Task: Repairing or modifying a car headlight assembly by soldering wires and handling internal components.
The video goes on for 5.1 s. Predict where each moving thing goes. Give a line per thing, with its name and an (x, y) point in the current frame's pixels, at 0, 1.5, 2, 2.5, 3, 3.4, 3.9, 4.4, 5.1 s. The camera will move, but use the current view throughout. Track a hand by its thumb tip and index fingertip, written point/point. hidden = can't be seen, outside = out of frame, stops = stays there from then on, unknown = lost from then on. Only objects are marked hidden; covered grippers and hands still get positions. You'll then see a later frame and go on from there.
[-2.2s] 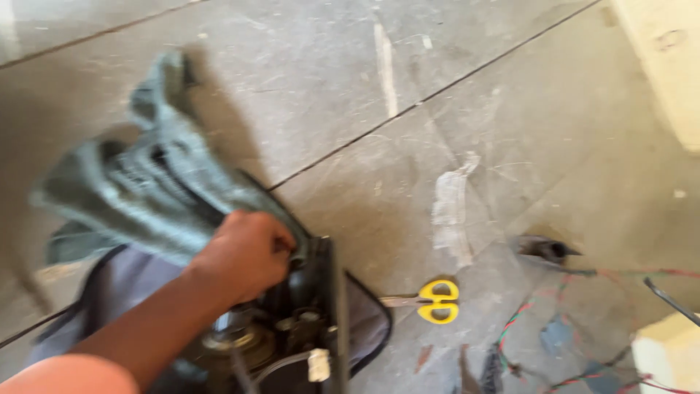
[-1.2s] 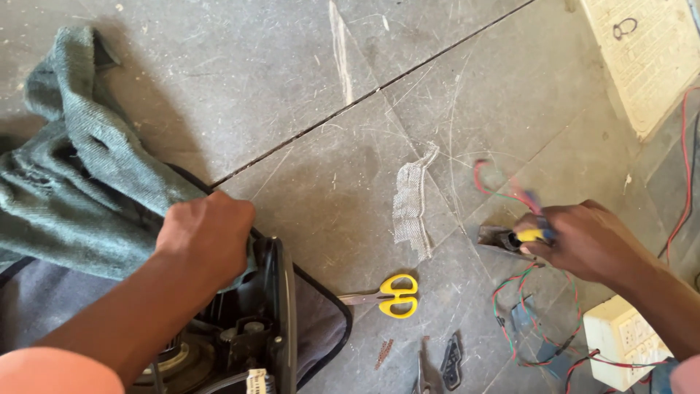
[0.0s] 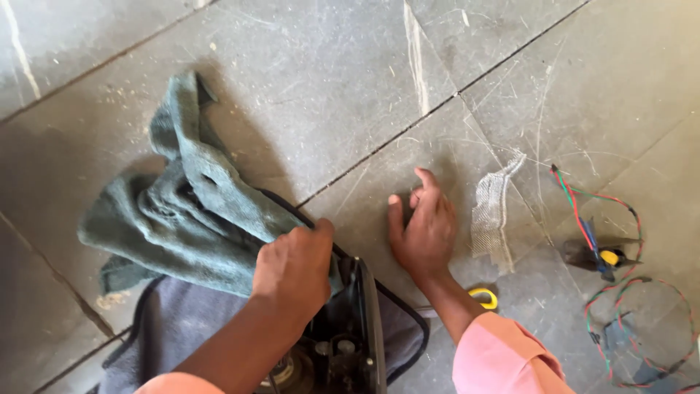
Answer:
green cloth rag: (197, 208) (212, 209) (207, 221) (206, 217) (206, 223) (188, 229) (208, 254) (195, 230) (194, 234)
black car headlight assembly: (323, 361) (329, 372) (343, 373) (331, 374) outside outside outside outside outside
left hand: (309, 272)/(315, 246) (318, 309)/(324, 281) (330, 278)/(331, 267) (323, 294)/(326, 282) (331, 292)/(326, 274) (311, 284)/(297, 264) (324, 282)/(302, 260) (316, 280)/(311, 256) (329, 281)/(308, 276)
right hand: (392, 199)/(420, 169) (397, 206)/(414, 183) (397, 208)/(413, 185) (393, 208)/(408, 187) (390, 209)/(404, 188) (387, 198)/(400, 176) (386, 195)/(394, 177) (385, 196)/(400, 176) (386, 202)/(404, 183)

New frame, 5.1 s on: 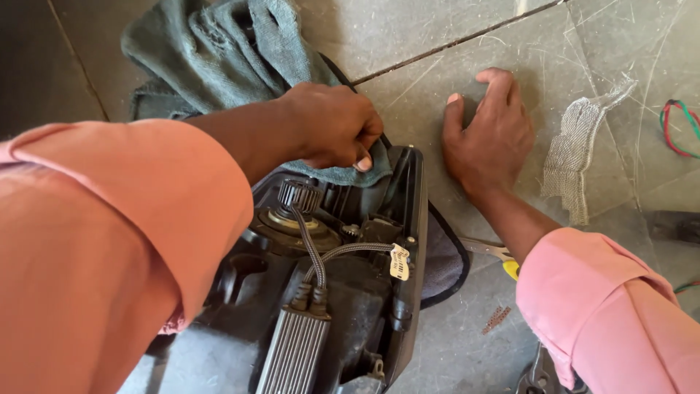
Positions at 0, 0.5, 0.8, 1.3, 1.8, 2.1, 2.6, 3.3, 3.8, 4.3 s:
green cloth rag: (235, 55) (241, 46) (249, 42) (220, 27) (244, 50) (247, 51) (239, 49) (257, 57) (265, 66) (262, 67)
black car headlight assembly: (301, 285) (317, 277) (303, 273) (300, 274) (308, 283) (310, 278) (311, 279) (322, 288) (331, 306) (327, 305)
left hand: (370, 171)/(346, 158) (369, 165)/(353, 150) (374, 184)/(357, 151) (343, 25)/(343, 46) (365, 141)/(373, 144) (370, 161)/(371, 151) (368, 161)/(367, 154) (384, 174)/(361, 150) (387, 188)/(371, 148) (378, 197)/(380, 177)

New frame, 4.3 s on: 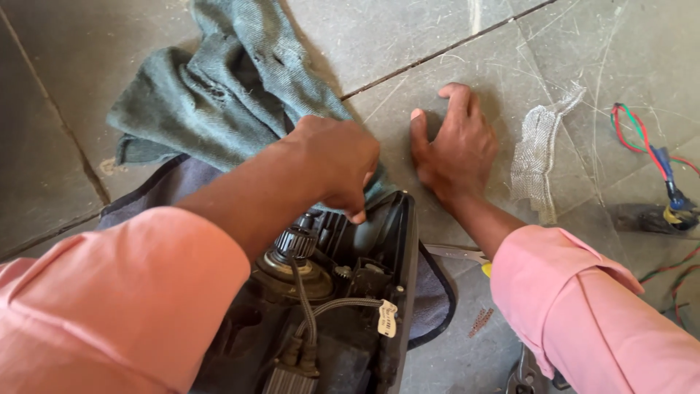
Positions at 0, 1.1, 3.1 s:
green cloth rag: (230, 93) (232, 86) (210, 74)
black car headlight assembly: (301, 328) (281, 331) (281, 331)
left hand: (349, 214)/(351, 194) (204, 70)/(194, 43) unknown
right hand: (417, 113)/(446, 91) (421, 113)/(448, 91) outside

